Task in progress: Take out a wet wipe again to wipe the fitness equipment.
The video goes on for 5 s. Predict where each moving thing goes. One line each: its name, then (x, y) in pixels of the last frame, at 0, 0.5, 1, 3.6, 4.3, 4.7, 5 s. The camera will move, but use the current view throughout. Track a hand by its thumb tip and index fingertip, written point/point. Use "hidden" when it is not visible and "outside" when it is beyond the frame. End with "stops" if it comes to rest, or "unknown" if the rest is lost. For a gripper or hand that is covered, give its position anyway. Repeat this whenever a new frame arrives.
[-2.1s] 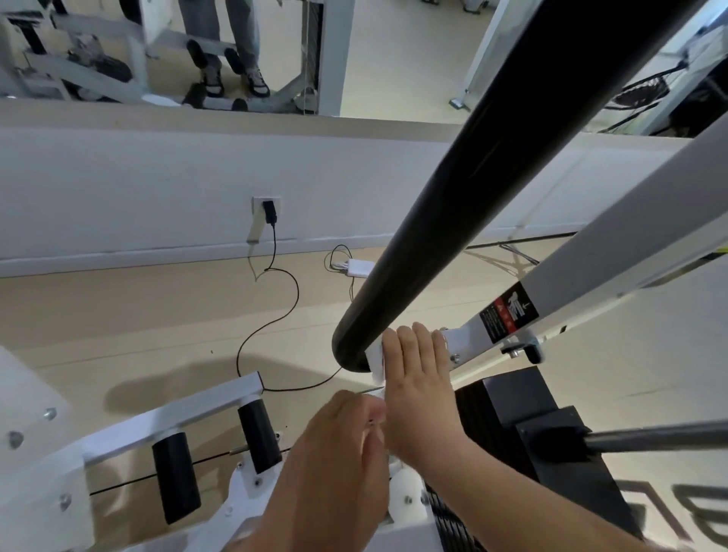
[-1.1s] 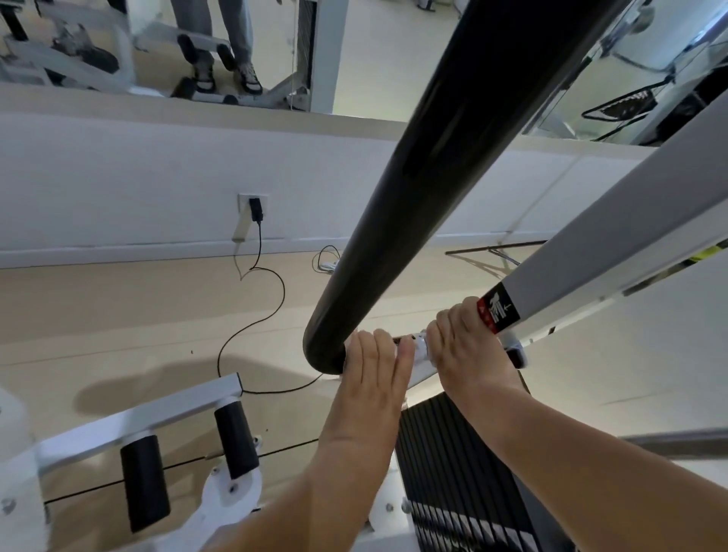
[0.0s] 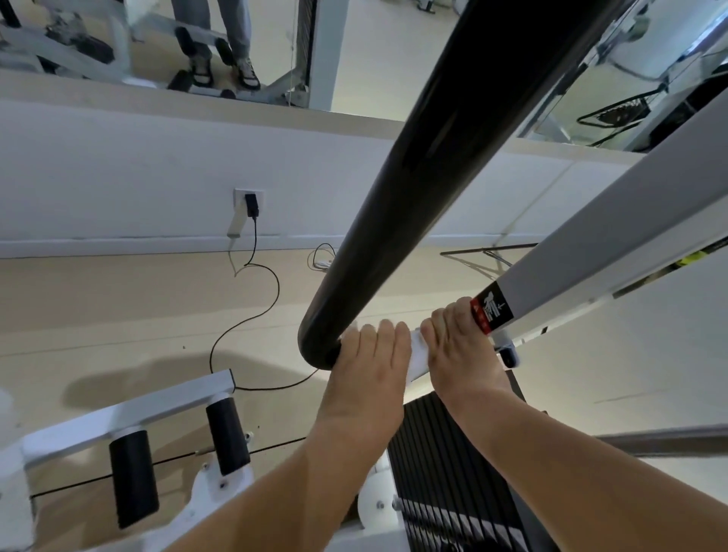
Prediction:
white wet wipe: (416, 354) (315, 458) (380, 376) (380, 339) (373, 361) (370, 373) (352, 397)
left hand: (380, 381)/(390, 325) (308, 398)/(313, 405) (351, 354)/(364, 340) (419, 387)/(412, 386) unknown
right hand: (451, 354)/(437, 316) (400, 351)/(433, 331) (413, 348)/(433, 329) unknown

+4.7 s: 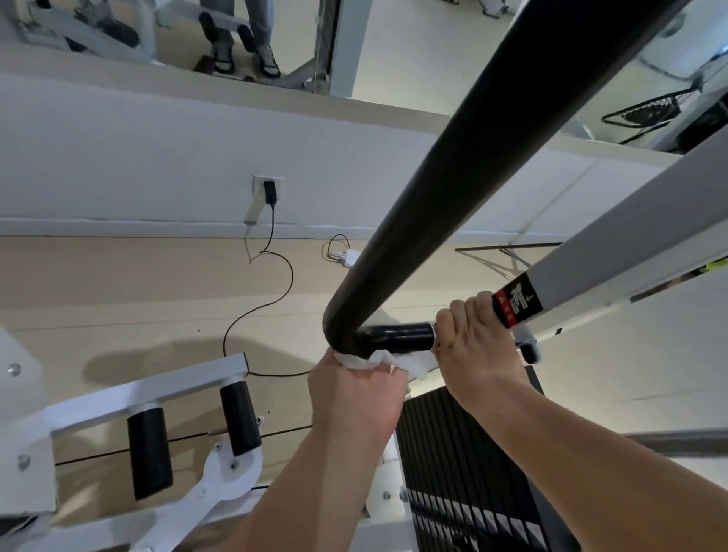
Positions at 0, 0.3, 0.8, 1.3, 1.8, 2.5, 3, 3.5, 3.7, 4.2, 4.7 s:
white wet wipe: (389, 361) (372, 383) (332, 433) (431, 315) (420, 321) outside hidden hidden hidden hidden hidden
right hand: (450, 338)/(455, 323) (447, 338)/(452, 323) (445, 338)/(452, 323) (457, 342)/(452, 311) (455, 344)/(453, 311) (319, 471)/(308, 509) unknown

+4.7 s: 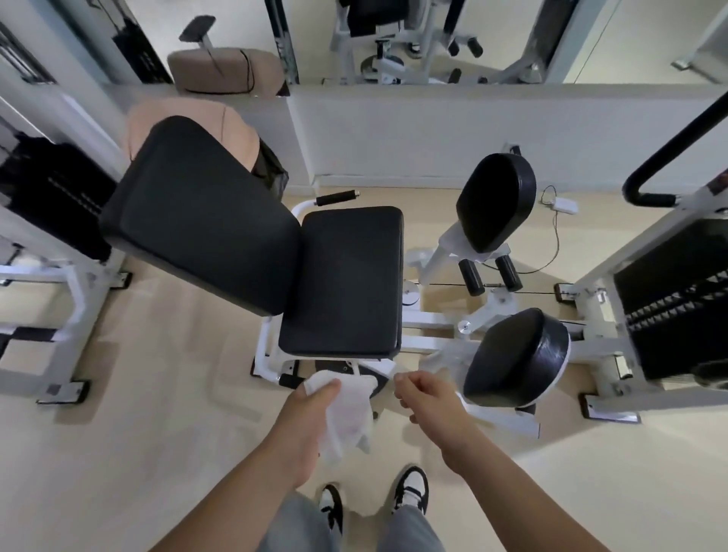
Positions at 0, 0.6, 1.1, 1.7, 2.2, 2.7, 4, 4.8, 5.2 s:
white wet wipe: (345, 410) (291, 404) (290, 386) (291, 377) (289, 378) (304, 392) (309, 392) (297, 377) (314, 381)
left hand: (335, 383)/(348, 381) (280, 385)/(287, 385) (280, 366)/(278, 374) (277, 386)/(269, 384) (283, 376)/(275, 380) (279, 380)/(267, 382) (281, 376)/(272, 378) (283, 377)/(282, 373) (284, 378)/(282, 376)
right hand: (396, 373)/(396, 393) (320, 394)/(320, 406) (306, 377)/(315, 362) (295, 383)/(300, 377) (304, 382)/(299, 382) (281, 396)/(293, 393) (286, 391)/(293, 387) (303, 381)/(304, 378) (317, 388)/(321, 385)

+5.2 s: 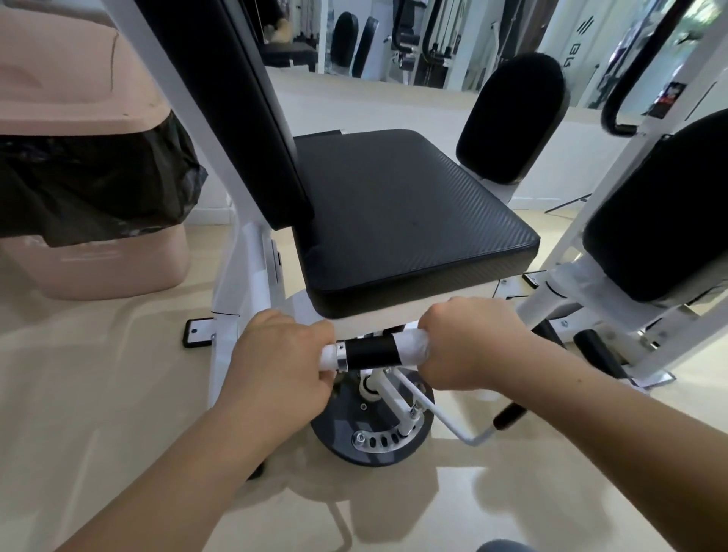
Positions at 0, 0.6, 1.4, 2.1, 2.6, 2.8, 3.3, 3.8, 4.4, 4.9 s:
white wet wipe: (413, 346) (350, 354) (330, 359) (337, 354) (505, 361) (486, 428) (521, 455) (448, 386) (507, 417) (523, 417)
left hand: (329, 375)/(329, 363) (328, 358)/(343, 324) (327, 375)/(339, 328) (316, 361)/(337, 313) (395, 397)/(401, 373) (452, 454)/(430, 431) (522, 464)/(519, 446) (445, 370)/(437, 387) (523, 430)/(527, 424) unknown
right hand: (427, 357)/(435, 347) (367, 361)/(371, 349) (341, 357)/(348, 347) (354, 353)/(359, 344) (483, 369)/(493, 385) (464, 376)/(463, 395) (526, 398)/(491, 404) (515, 438)/(509, 416) (492, 450)/(488, 449) unknown

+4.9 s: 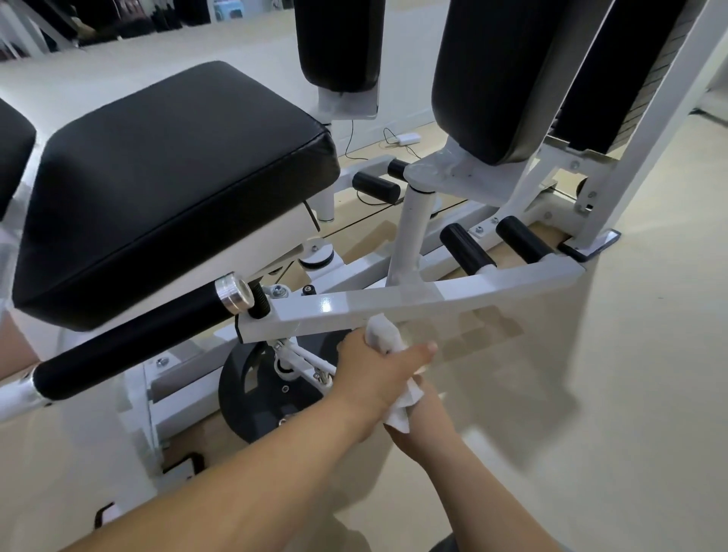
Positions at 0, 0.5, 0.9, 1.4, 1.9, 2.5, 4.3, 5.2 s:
white wet wipe: (387, 350) (397, 345) (390, 321) (400, 358) (385, 339) (384, 354) hidden outside

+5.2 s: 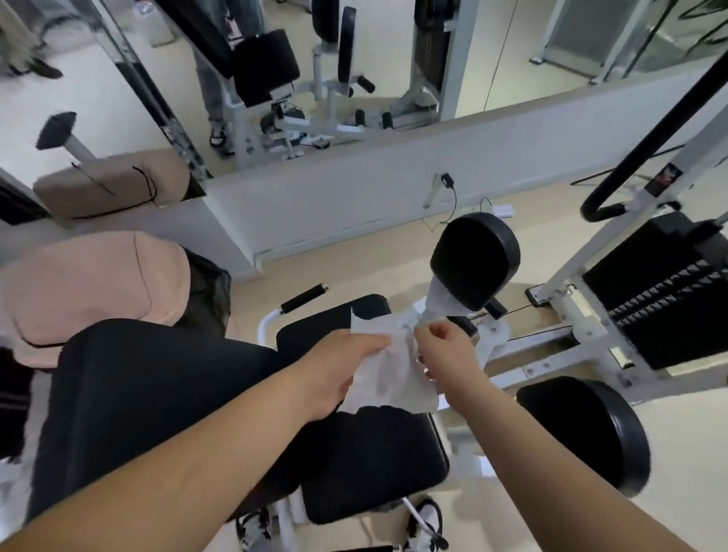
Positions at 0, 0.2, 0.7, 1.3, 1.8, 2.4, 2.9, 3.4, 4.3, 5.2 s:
white wet wipe: (389, 366) (336, 339) (267, 293) (312, 277) (318, 288) (300, 312) (316, 292) (310, 295) (297, 314) (290, 263)
left hand: (393, 341)/(396, 347) (328, 311)/(335, 314) (272, 263)/(277, 272) (305, 288)/(311, 287) (317, 290)/(314, 293) (317, 280)/(315, 294) (312, 290)/(314, 288) (306, 303)/(310, 291) (309, 280)/(305, 300) (285, 255)/(284, 273)
right hand: (420, 332)/(426, 347) (374, 306)/(372, 320) (319, 282)/(319, 292) (321, 278)/(333, 294) (324, 284)/(333, 297) (323, 278)/(334, 296) stops

